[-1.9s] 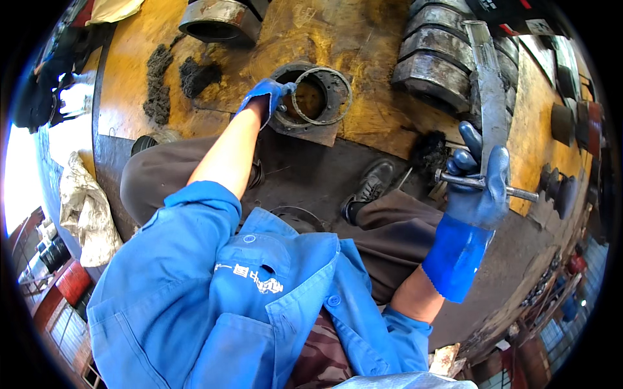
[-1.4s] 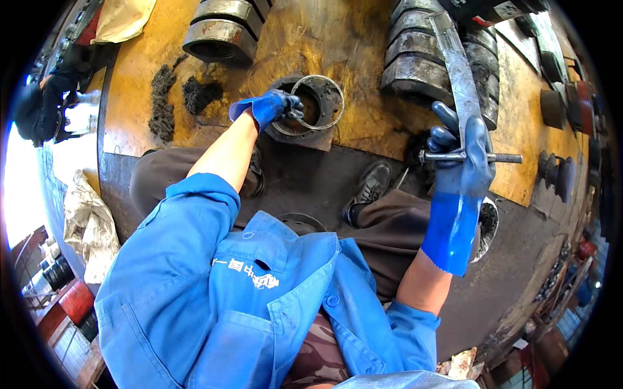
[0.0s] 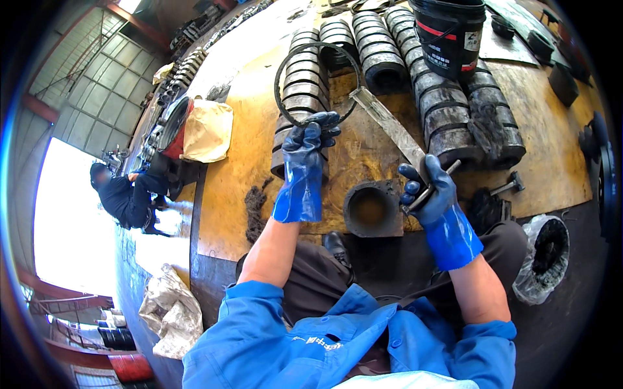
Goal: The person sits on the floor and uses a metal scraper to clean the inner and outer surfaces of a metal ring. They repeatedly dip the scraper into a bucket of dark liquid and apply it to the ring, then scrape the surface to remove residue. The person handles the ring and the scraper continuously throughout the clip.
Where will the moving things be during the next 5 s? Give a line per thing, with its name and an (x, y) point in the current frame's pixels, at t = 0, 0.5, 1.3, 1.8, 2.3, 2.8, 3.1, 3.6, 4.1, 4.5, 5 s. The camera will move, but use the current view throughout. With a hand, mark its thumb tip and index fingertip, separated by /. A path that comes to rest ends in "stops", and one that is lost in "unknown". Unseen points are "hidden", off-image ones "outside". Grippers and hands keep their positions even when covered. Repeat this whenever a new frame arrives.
thin metal ring: (317, 85) (356, 112) (361, 126) (377, 139) (378, 143) (326, 100) (324, 94) (341, 99) (329, 95) (312, 92) (319, 97)
flat metal scraper with long bolt: (393, 131) (416, 127) (394, 155) (421, 141) (377, 159) (428, 121) (413, 136) (394, 153) (390, 152) (390, 145) (383, 143)
left hand: (315, 124)/(324, 117) (338, 141)/(345, 141) (339, 142)/(343, 146) (352, 151)/(356, 153) (352, 153)/(356, 155) (311, 123)/(320, 121) (310, 123)/(320, 119) (326, 129)/(332, 124) (309, 124)/(316, 116) (300, 127)/(300, 115) (303, 129)/(309, 121)
right hand: (433, 159)/(433, 169) (453, 152)/(445, 152) (417, 180)/(411, 174) (438, 149)/(430, 154) (402, 190)/(401, 173) (467, 149)/(452, 146) (449, 155)/(437, 156) (425, 166)/(415, 167) (430, 166)/(418, 168) (432, 160)/(418, 163) (430, 159)/(408, 168)

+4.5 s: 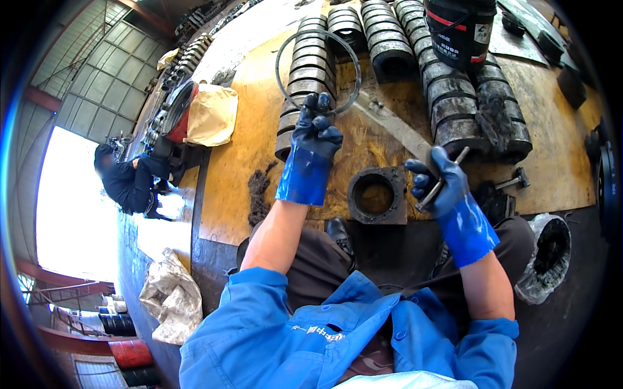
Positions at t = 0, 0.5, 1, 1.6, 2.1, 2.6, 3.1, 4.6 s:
thin metal ring: (318, 73) (325, 79) (330, 88) (375, 106) (383, 116) (404, 117) (379, 128) (323, 40)
flat metal scraper with long bolt: (397, 129) (390, 127) (419, 108) (423, 117) (408, 118) (403, 123) (394, 136) (402, 107)
left hand: (305, 109)/(306, 97) (308, 111)/(314, 103) (304, 110)/(314, 107) (347, 125)/(356, 121) (365, 152)/(368, 133) (377, 80)/(357, 78) (381, 104)/(370, 97) (306, 69)/(312, 59)
right hand: (439, 147)/(425, 150) (438, 145)/(415, 153) (464, 138)/(438, 141) (450, 139)/(437, 139) (432, 139)/(421, 133) (418, 144)/(411, 139) (407, 151)/(402, 147) (435, 139)/(424, 140)

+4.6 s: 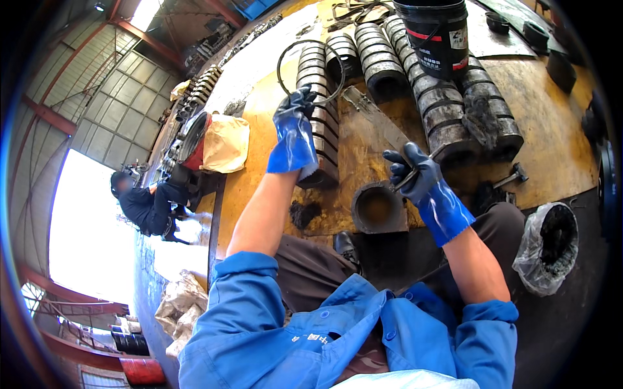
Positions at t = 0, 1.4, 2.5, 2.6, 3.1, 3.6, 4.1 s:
thin metal ring: (311, 73) (342, 111) (309, 99) (311, 99) (317, 117) (323, 136) (341, 122)
flat metal scraper with long bolt: (380, 122) (402, 120) (379, 139) (382, 137) (381, 137) (380, 148) (399, 131)
left hand: (299, 99)/(304, 90) (317, 114)/(325, 118) (311, 116)/(316, 115) (305, 114)/(311, 116) (294, 105)/(302, 111) (306, 111)/(315, 105) (308, 123)/(319, 120)
right hand: (411, 144)/(403, 147) (432, 134)/(419, 136) (414, 148)/(396, 157) (418, 146)/(400, 155) (424, 145)/(410, 158) (418, 151)/(407, 166) (432, 142)/(414, 156)

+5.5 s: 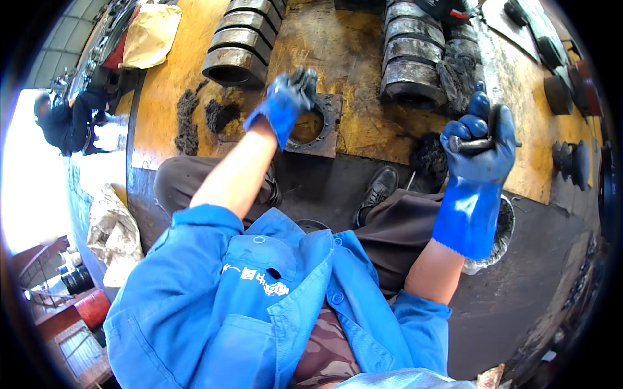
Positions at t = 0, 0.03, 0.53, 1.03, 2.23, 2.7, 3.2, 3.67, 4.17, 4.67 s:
flat metal scraper with long bolt: (491, 78) (485, 76) (354, 104) (335, 158) (342, 134) (336, 109) (332, 104) (383, 64) (531, 186) (472, 267)
left hand: (282, 75)/(301, 69) (278, 88)/(295, 81) (219, 52)/(234, 42) (236, 110)/(253, 111) (250, 148)/(263, 147) (243, 144)/(257, 141) (232, 138)/(245, 132) (222, 122)/(234, 113) (234, 79)/(246, 67) (261, 58)/(277, 57)
right hand: (502, 111)/(477, 86) (496, 108)/(471, 84) (377, 118)/(371, 117) (355, 180)/(348, 166) (357, 153)/(353, 140) (360, 125)/(348, 115) (362, 124)/(344, 111) (431, 95)/(398, 78) (528, 234)/(528, 210) (466, 279)/(465, 270)

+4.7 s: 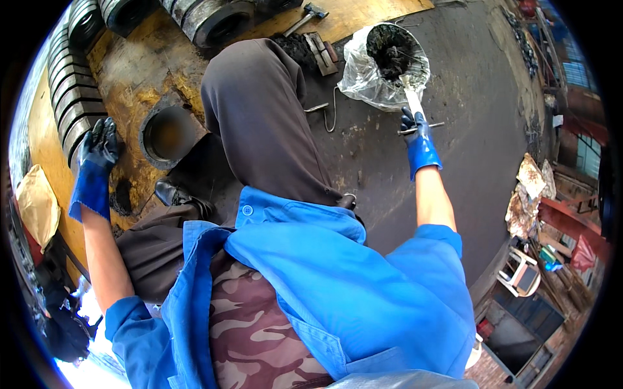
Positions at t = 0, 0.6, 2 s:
flat metal scraper with long bolt: (413, 99) (449, 116) (158, 23)
left hand: (91, 131)/(101, 117) (194, 141)/(206, 136) (199, 142)/(201, 137)
right hand: (418, 113)/(410, 107) (457, 136)/(442, 128) (171, 6)/(180, 18)

